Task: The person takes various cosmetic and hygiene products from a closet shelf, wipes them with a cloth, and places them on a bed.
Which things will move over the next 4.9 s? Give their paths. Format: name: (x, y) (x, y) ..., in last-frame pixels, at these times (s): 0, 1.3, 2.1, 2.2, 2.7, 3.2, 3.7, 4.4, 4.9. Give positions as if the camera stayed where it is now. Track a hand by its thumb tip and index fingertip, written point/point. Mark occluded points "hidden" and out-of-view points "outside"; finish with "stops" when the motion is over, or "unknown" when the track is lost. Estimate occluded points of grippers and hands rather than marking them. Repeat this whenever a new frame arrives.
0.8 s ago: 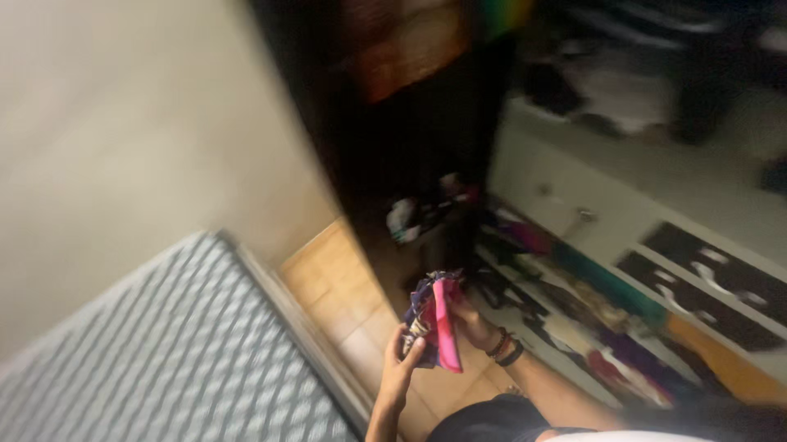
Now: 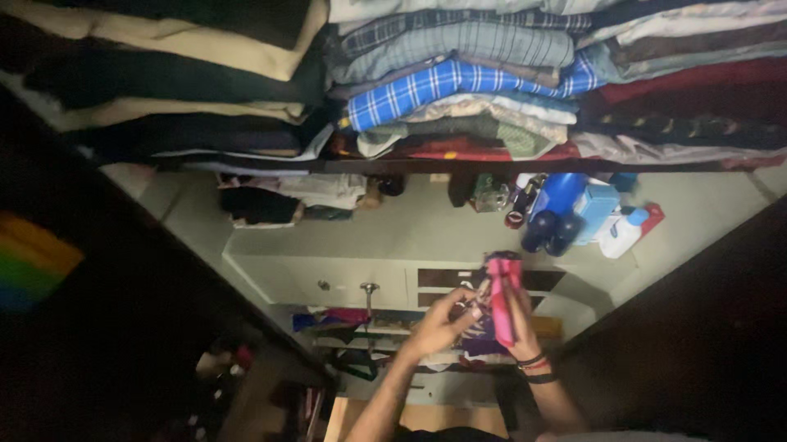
pink and navy patterned cloth: (497, 301) (484, 251) (455, 297) (462, 301) (521, 295) (399, 415) (463, 376) outside outside
small black box: (461, 189) (413, 190) (466, 241) (475, 259) (527, 358) (405, 346) (379, 425) hidden hidden
left hand: (478, 312)/(480, 302) (403, 192)/(424, 191) (449, 273)/(462, 244) (461, 290)/(464, 253) (491, 325)/(501, 291) (388, 345)/(418, 308) (402, 403)/(396, 350) (350, 401)/(398, 369) (427, 415)/(458, 369)
right hand: (507, 285)/(497, 275) (498, 236)/(489, 235) (455, 334)/(450, 278) (456, 332)/(457, 274) (525, 274)/(514, 259) outside/(416, 370) (469, 377)/(485, 357) outside/(382, 421) outside/(408, 428)

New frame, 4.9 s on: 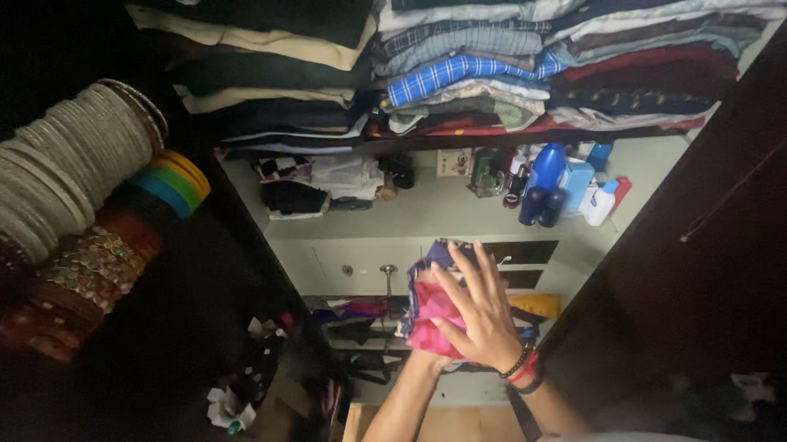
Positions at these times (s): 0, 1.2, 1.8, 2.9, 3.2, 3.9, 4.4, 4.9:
pink and navy patterned cloth: (437, 304) (375, 347) outside outside outside outside outside outside
small black box: hidden (355, 372) outside outside outside outside outside hidden
left hand: (448, 279)/(467, 252) (320, 353)/(332, 341) outside outside outside outside outside outside
right hand: (434, 319)/(437, 268) (372, 346)/(355, 308) outside outside outside outside outside outside

